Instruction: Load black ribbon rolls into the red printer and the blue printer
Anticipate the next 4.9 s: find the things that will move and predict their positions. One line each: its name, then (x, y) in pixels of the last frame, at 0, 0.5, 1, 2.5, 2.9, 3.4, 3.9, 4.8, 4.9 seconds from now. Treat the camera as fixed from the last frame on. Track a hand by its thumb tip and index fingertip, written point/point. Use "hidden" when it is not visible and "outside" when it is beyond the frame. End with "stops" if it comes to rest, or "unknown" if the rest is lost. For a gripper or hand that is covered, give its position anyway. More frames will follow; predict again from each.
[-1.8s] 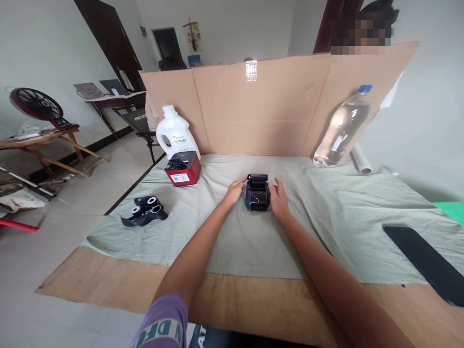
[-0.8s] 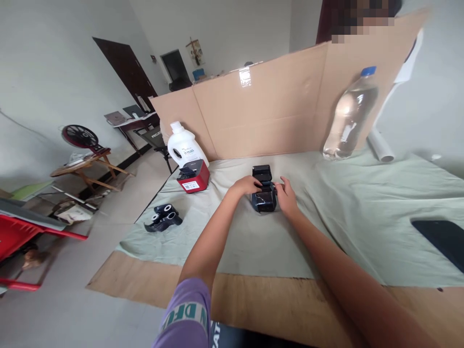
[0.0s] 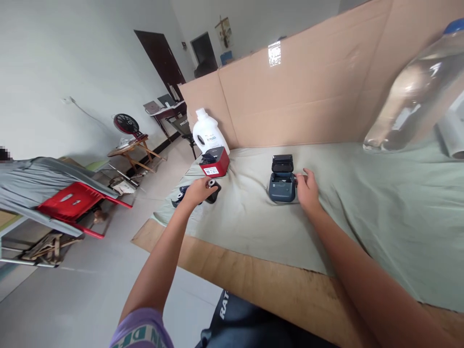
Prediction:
black ribbon roll: (212, 187) (205, 196) stops
black ribbon roll: hidden hidden (177, 179) (279, 180) (279, 180) (280, 179) (280, 181) stops
left hand: (217, 187)/(214, 187) (211, 190)/(205, 182) (183, 178)/(182, 177) (274, 184)/(269, 180) (274, 189)/(279, 185) stops
right hand: (299, 174)/(301, 168) (295, 175)/(299, 169) (294, 176)/(298, 170) (288, 174)/(283, 169) (287, 175)/(285, 170) (287, 176)/(284, 174) (284, 179)/(283, 175) (284, 166)/(286, 159) (285, 161)/(286, 152)

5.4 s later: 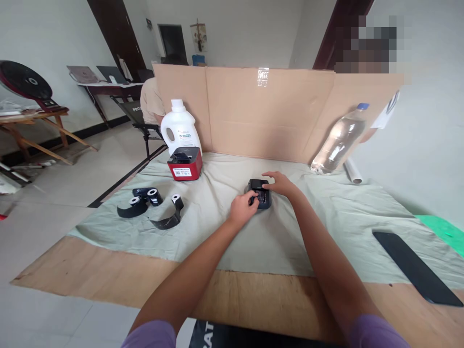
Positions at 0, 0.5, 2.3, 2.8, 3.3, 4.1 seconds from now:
small blue printer: (260, 196) (260, 194) (322, 181) stops
red printer with black lid: (186, 164) (186, 164) (187, 158) (197, 149) (262, 186) (265, 190)
left hand: (255, 199)/(259, 195) (261, 211)/(250, 186) (179, 159)/(170, 157) (193, 151)/(188, 150) (253, 197)/(245, 184) (256, 204)/(249, 187)
right hand: (264, 185)/(262, 176) (263, 186)/(267, 183) (193, 171)/(199, 155) unknown

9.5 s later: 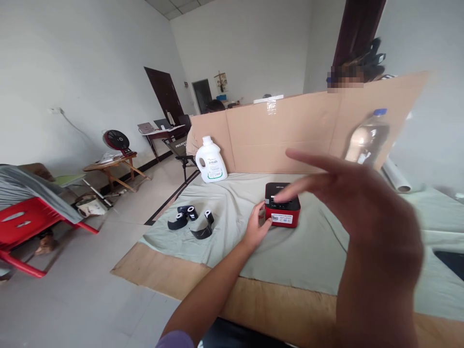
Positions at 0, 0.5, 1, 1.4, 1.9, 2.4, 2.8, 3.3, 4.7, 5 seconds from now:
black ribbon roll: hidden hidden hidden hidden hidden hidden (277, 191) (228, 185) (220, 198) (222, 196)
left hand: (272, 217)/(266, 202) (268, 214)/(268, 201) (266, 201)/(264, 208) (264, 204)/(267, 205) stops
right hand: (333, 160)/(296, 153) (289, 185)/(288, 182) (287, 189)/(289, 181) (291, 178)/(286, 183) (287, 192)/(281, 191) (281, 200)/(277, 202) (279, 193)/(276, 193) (227, 187)/(228, 183) (224, 200)/(219, 191) (215, 215)/(205, 211)

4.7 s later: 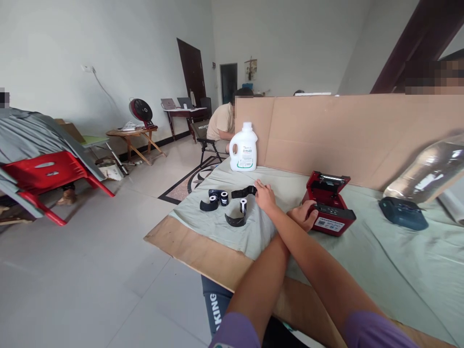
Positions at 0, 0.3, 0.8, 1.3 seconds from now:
black ribbon roll: (244, 206) (244, 206) (257, 197) (329, 200)
left hand: (315, 211)/(316, 202) (318, 214)/(317, 201) (317, 214)/(316, 202) (319, 221)/(318, 202)
right hand: (259, 193)/(253, 182) (249, 205)/(239, 200) (257, 200)/(252, 197) (332, 200)/(327, 194)

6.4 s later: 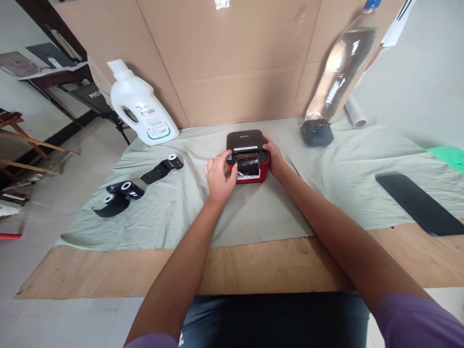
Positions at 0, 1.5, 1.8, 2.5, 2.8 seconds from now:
black ribbon roll: (174, 161) (174, 161) (174, 161) (175, 160) (163, 170)
left hand: (235, 164)/(231, 152) (233, 162)/(233, 155) (232, 164)/(232, 155) (176, 161)/(175, 156) (167, 167)/(163, 164)

